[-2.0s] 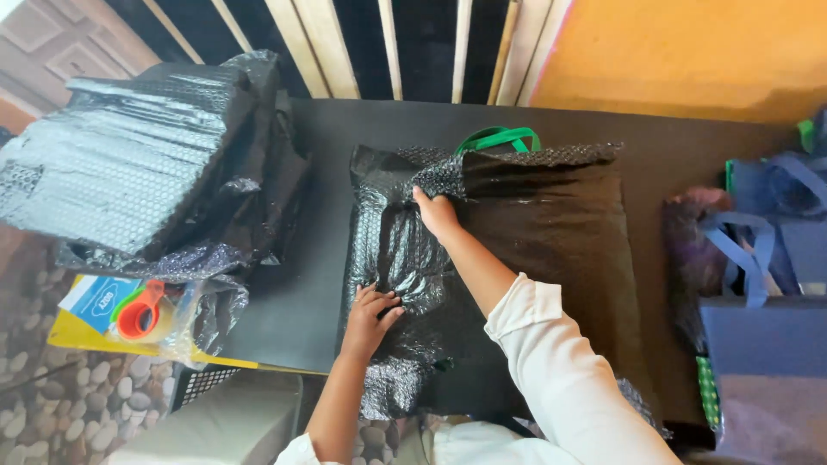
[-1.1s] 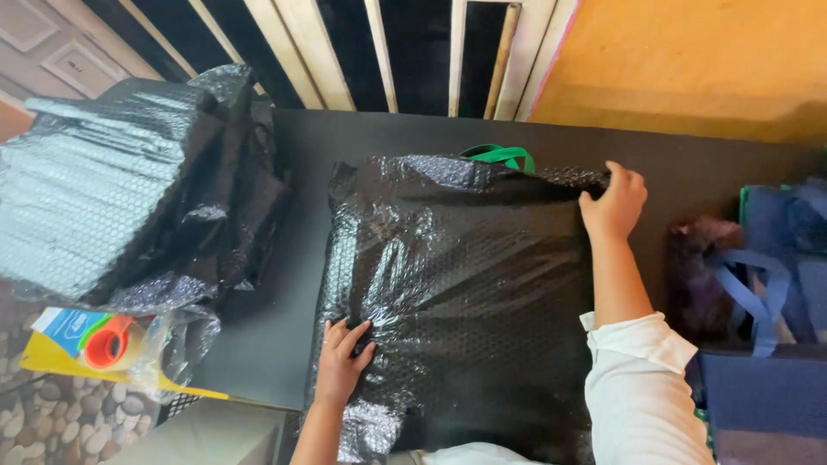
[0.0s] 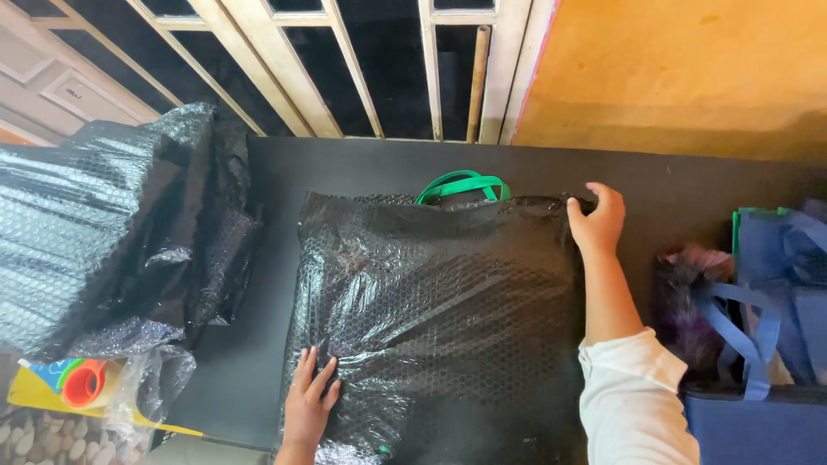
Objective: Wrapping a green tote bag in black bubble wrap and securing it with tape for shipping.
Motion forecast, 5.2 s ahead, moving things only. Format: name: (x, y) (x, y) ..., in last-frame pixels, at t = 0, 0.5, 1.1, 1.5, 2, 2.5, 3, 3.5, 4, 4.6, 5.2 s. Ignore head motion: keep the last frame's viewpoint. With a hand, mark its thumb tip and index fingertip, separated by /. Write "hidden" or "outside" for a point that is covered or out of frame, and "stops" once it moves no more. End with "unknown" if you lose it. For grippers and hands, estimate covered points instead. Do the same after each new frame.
green tote bag in black bubble wrap: (439, 329) (436, 342) (427, 362) (428, 360) (430, 351) (432, 350) (438, 327) (426, 314) (417, 322) stops
left hand: (336, 380)/(335, 360) (332, 390)/(323, 346) (309, 395)/(323, 344) (310, 373)/(319, 335) (322, 369)/(326, 345) (320, 365)/(326, 350) (320, 313)/(326, 299) (316, 303)/(321, 285) (307, 346)/(312, 301) (300, 361)/(297, 323) (230, 395)/(228, 375)
right hand: (568, 201)/(582, 186) (363, 445)/(361, 373) (360, 406)/(346, 374) (355, 404)/(348, 371) (356, 395)/(351, 362) (548, 402)/(591, 380) (560, 376)/(595, 376) (537, 373)/(584, 372) (478, 419)/(544, 394) (361, 430)/(367, 374) (353, 434)/(368, 375)

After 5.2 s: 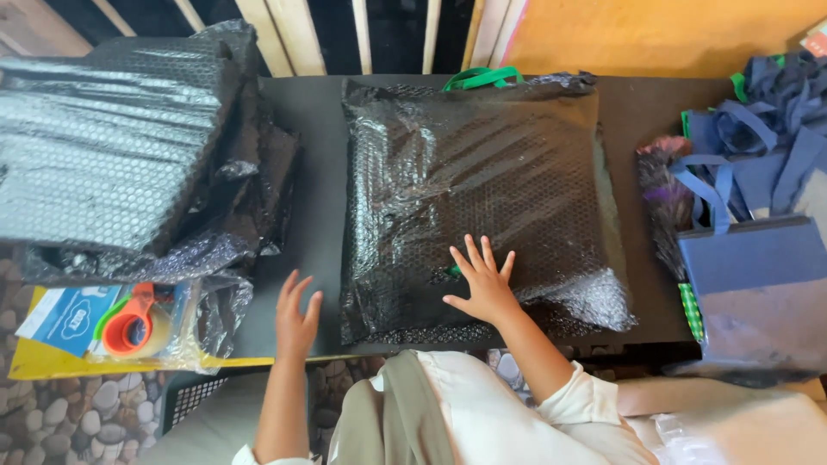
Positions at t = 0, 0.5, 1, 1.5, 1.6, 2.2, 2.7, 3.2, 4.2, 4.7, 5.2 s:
orange tape dispenser with tape roll: (132, 327) (132, 327) (143, 317) (143, 337) (142, 354) (473, 304) (531, 308) (530, 323) (539, 325) (532, 322) (533, 321)
left hand: (318, 294)/(313, 277) (201, 331)/(186, 322) (178, 327)/(156, 323) (162, 348)/(147, 352) (164, 371)/(151, 372) (453, 340)/(451, 333) (530, 345)/(501, 276) (537, 367)/(505, 284) (542, 375)/(511, 286) (541, 367)/(505, 289) (544, 355)/(522, 313)
right hand: (447, 302)/(452, 249) (446, 291)/(447, 251) (458, 278)/(458, 246) (451, 276)/(447, 250) (453, 276)/(449, 250) (476, 303)/(445, 278) (523, 336)/(498, 303) (597, 277)/(586, 243) (576, 296)/(568, 286) (568, 274)/(574, 282) (594, 297)/(592, 308)

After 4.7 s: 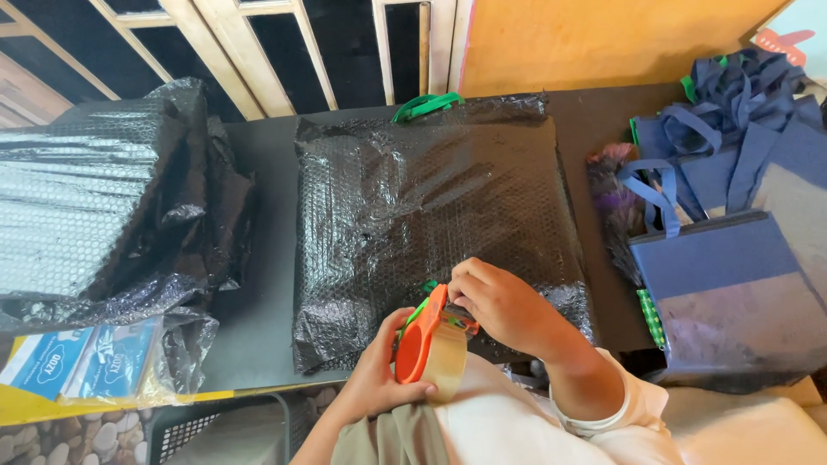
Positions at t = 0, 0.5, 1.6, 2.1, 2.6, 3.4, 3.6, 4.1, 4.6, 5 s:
orange tape dispenser with tape roll: (430, 345) (436, 343) (452, 329) (452, 327) (450, 328) (449, 326) (447, 327) (441, 321) (434, 321) (432, 333)
left hand: (436, 389)/(413, 312) (441, 377)/(430, 336) (443, 362)/(420, 357) (455, 379)/(423, 350) (446, 369)/(433, 326) (429, 338)/(431, 301) (430, 339)/(432, 304) (446, 352)/(433, 313) (440, 365)/(421, 328) (427, 371)/(411, 350)
right hand: (458, 295)/(462, 303) (492, 316)/(489, 327) (494, 314)/(493, 279) (484, 307)/(486, 278) (477, 298)/(479, 269) (469, 275)/(472, 249) (463, 275)/(474, 247) (461, 288)/(468, 255) (461, 287)/(470, 253) (498, 284)/(519, 255)

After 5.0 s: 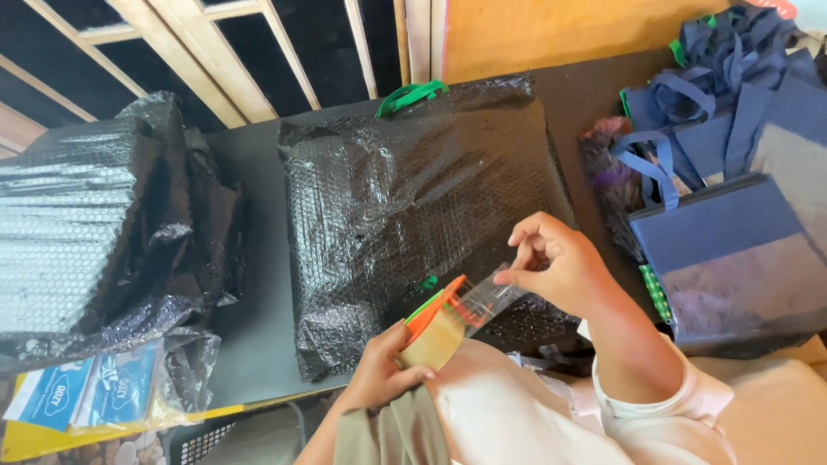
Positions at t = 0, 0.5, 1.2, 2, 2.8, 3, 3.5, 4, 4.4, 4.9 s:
orange tape dispenser with tape roll: (435, 331) (431, 342) (419, 353) (290, 352) (254, 353) (246, 344) stops
strip of clear tape: (491, 294) (495, 286) (464, 319) (433, 304) (475, 301) (460, 306) (425, 285) (394, 255) (412, 214) (387, 222)
left hand: (433, 372)/(416, 350) (418, 373)/(417, 359) (395, 390)/(385, 387) (291, 388)/(275, 378) (284, 352)/(257, 344) (329, 295)/(310, 270) (366, 250)/(364, 235) (336, 241)/(338, 233) (345, 251)/(348, 228) (325, 226)/(314, 219)
right hand: (498, 277)/(518, 246) (507, 261)/(517, 237) (459, 312)/(464, 302) (443, 299)/(454, 282) (487, 309)/(481, 280) (474, 315)/(466, 292) (441, 286)/(432, 271) (415, 240)/(414, 213) (423, 197)/(407, 183) (393, 205)/(375, 193)

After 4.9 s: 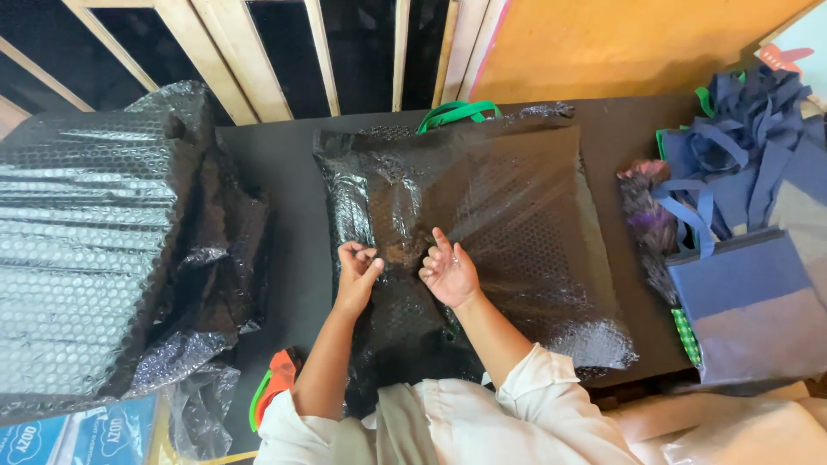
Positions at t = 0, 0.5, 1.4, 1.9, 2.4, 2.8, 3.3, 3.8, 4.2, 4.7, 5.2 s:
strip of clear tape: (447, 261) (441, 261) (427, 260) (404, 254) (372, 267) (375, 267) (369, 272) (363, 275) (361, 280) stops
left hand: (375, 258)/(361, 249) (387, 276)/(378, 245) (395, 297)/(387, 266) (377, 275)/(382, 261) (373, 277)/(367, 276) (367, 275)/(366, 271) (348, 270)/(353, 275) (345, 269)/(350, 277) (346, 272)/(351, 280) (353, 278)/(342, 286) (353, 281)/(338, 287)
right hand: (456, 243)/(435, 228) (447, 242)/(429, 228) (439, 242)/(420, 230) (420, 246)/(412, 229) (389, 258)/(392, 247) (385, 260)/(389, 250) (380, 262)/(386, 252) (374, 273)/(384, 261) (371, 277)/(381, 266) (370, 280)/(380, 271) (369, 282)/(375, 275)

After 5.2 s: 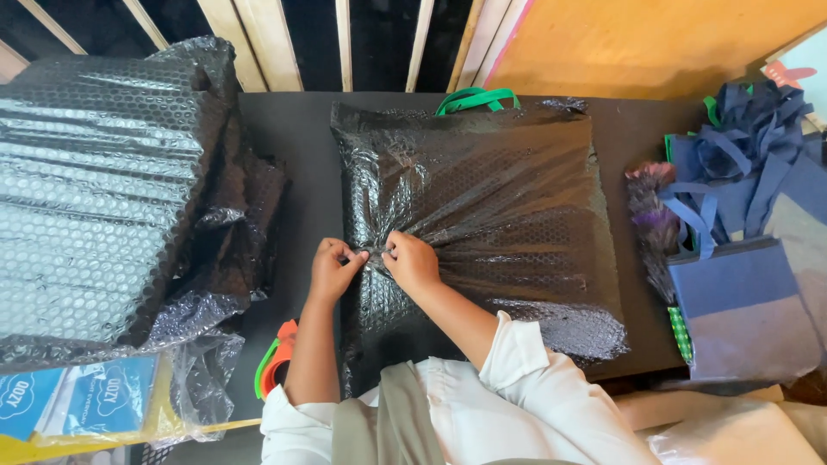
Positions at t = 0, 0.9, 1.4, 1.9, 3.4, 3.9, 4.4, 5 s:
green tote bag in black bubble wrap: (476, 238) (486, 241) (488, 244) (498, 223) (499, 221) (498, 219) (502, 223) (509, 235)
orange tape dispenser with tape roll: (278, 363) (278, 363) (278, 363) (278, 363) (278, 363) (278, 363) (278, 363) (300, 362)
strip of clear tape: (375, 258) (381, 255) (393, 238) stops
left hand: (365, 255)/(349, 261) (363, 271)/(353, 243) (375, 296)/(341, 282) (390, 282)/(353, 261) (421, 333)/(433, 310) (434, 339)/(425, 310) (394, 355)/(379, 330) (338, 393)/(296, 379)
right hand: (383, 257)/(390, 251) (399, 290)/(409, 246) (612, 296)/(640, 283) (601, 286)/(624, 271) (536, 306)/(539, 286) (552, 299)/(542, 296) (551, 321)/(545, 303) (488, 355)/(474, 346)

